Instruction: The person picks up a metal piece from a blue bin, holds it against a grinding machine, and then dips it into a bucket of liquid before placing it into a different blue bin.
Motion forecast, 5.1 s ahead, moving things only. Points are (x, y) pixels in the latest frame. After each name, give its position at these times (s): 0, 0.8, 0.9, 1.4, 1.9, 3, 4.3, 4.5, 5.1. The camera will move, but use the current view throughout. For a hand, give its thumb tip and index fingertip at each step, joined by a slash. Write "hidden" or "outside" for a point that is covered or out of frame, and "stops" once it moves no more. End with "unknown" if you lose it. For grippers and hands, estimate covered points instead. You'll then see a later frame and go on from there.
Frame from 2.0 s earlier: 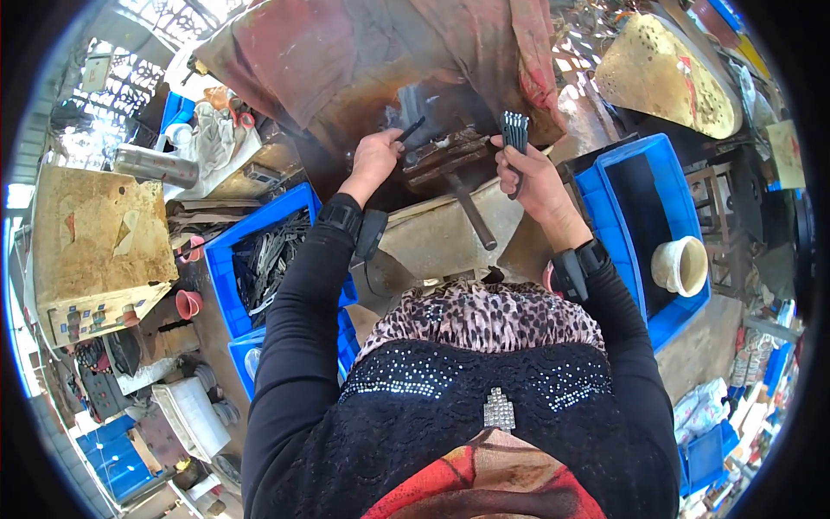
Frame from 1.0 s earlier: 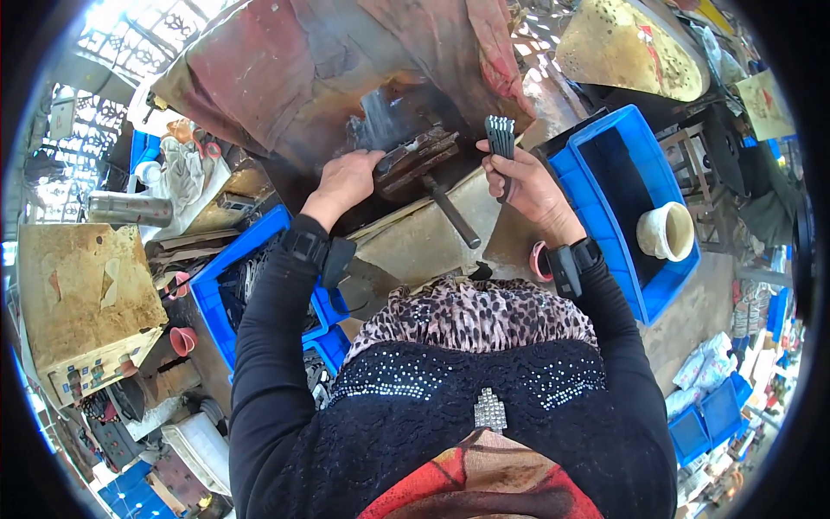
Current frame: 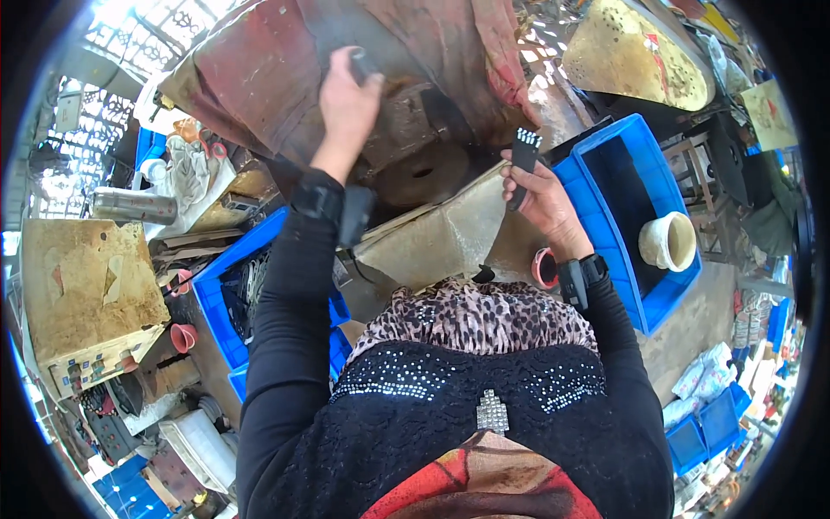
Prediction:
bundle of dark metal strips: (523, 161) (503, 157) (490, 155) (471, 171) (474, 163) hidden (462, 125) (365, 150) (344, 172)
metal clamp fixture with lever handle: (384, 127) (340, 129) stops
left hand: (380, 77)/(362, 55) (407, 119)/(405, 111) (439, 141)/(440, 139) (446, 165)/(455, 163) (465, 150)/(478, 143) (399, 116)/(389, 96) (461, 112)/(479, 122) (358, 120)/(368, 130) (339, 155)/(348, 167)
right hand: (518, 168)/(505, 154) (494, 167)/(482, 153) (485, 168)/(472, 155) (464, 187)/(454, 180) (468, 176)/(462, 172) (618, 246)/(616, 254) (532, 149)/(525, 148) (605, 152)/(604, 161) (610, 175)/(613, 187)

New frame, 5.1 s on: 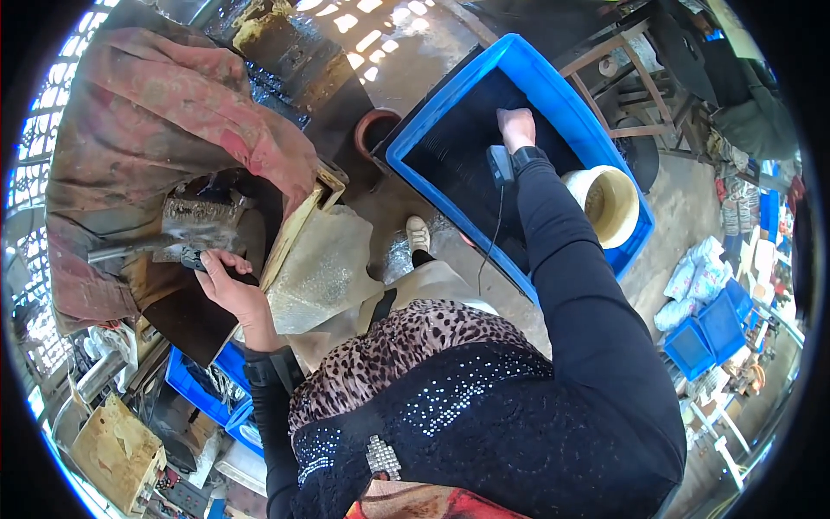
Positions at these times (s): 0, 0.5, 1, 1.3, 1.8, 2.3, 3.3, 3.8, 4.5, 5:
right hand: (500, 109)/(511, 119) (495, 108)/(506, 116) (493, 111)/(505, 119) (492, 110)/(506, 119) (491, 114)/(509, 118) (490, 122)/(503, 122) (486, 126)/(514, 127) (489, 120)/(514, 124) (496, 118)/(509, 128) (503, 114)/(510, 129)

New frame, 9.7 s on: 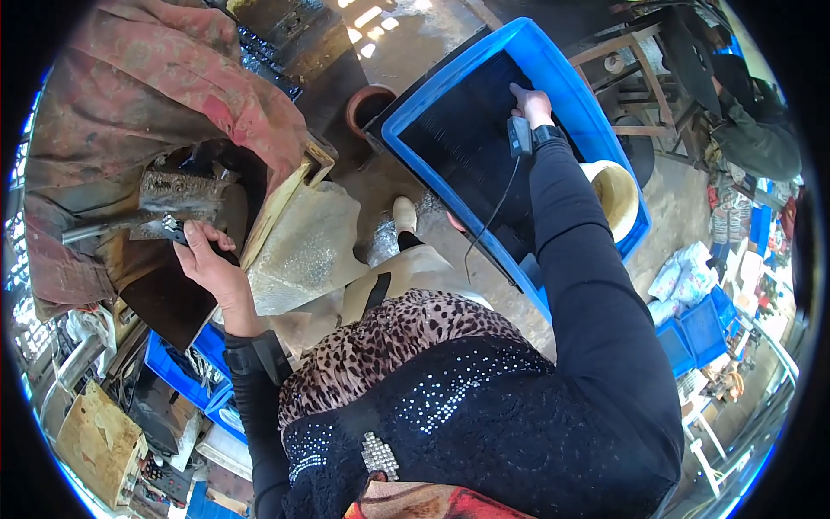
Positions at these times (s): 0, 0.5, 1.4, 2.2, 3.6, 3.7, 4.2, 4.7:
bundle of dark metal strips: (196, 237) (197, 235) (290, 122) (238, 181) (235, 217) (235, 217) hidden hidden
left hand: (188, 223)/(200, 228) (189, 221)/(201, 228) (279, 115)/(301, 109) (238, 166)/(253, 174) (235, 206)/(247, 206) (236, 206)/(248, 205) unknown
right hand: (510, 84)/(519, 102) (511, 93)/(516, 111) (294, 166)/(284, 125) (486, 97)/(510, 83) (494, 103)/(520, 70) stops

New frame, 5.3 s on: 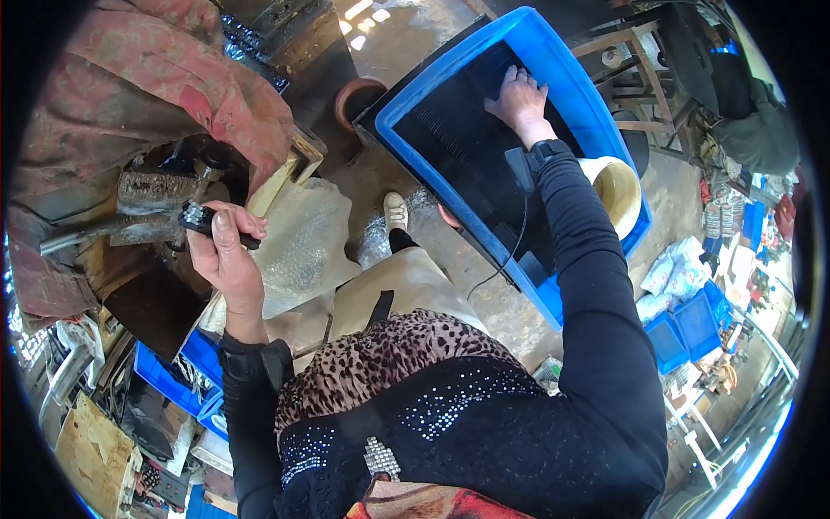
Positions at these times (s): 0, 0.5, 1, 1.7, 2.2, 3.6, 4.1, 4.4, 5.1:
bundle of dark metal strips: (217, 226) (216, 226) (214, 227) (212, 227) (217, 224) (250, 146) (409, 108) (509, 156) (512, 142)
right hand: (491, 101)/(516, 65) (492, 102)/(513, 66) (491, 103)/(509, 75) (492, 101)/(508, 82) (494, 102)/(519, 83) (421, 94)/(410, 89) (427, 149)/(414, 156) (507, 166)/(504, 170) (522, 162)/(510, 163)

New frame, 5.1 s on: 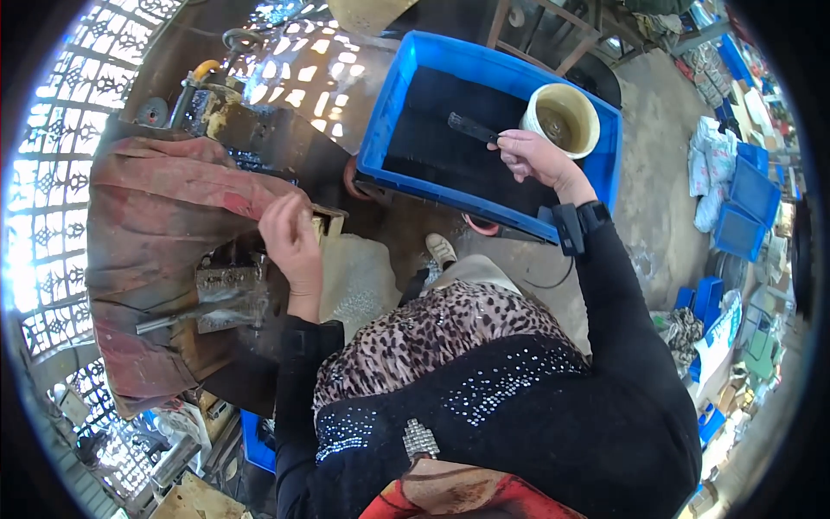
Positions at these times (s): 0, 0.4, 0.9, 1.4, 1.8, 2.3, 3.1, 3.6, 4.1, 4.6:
bundle of dark metal strips: (482, 134) (382, 160) (380, 167) (393, 167) (398, 159) (388, 150) (397, 140) (376, 155) (355, 186) (373, 181)
left hand: (306, 212)/(299, 198) (374, 160)/(385, 155) (367, 164)/(372, 159) (383, 166)/(385, 160) (391, 168)/(387, 167) (380, 156)/(375, 156) (336, 162)/(339, 163) (337, 171)/(339, 162) (360, 186)/(367, 174) (368, 166)/(377, 169)
right hand: (499, 145)/(493, 152) (411, 177)/(412, 175) (394, 185)/(398, 195) (403, 188)/(413, 192) (409, 180)/(418, 182) (403, 168)/(411, 174) (425, 148)/(432, 142) (399, 181)/(404, 190) (379, 206)/(394, 219) (390, 200)/(391, 177)

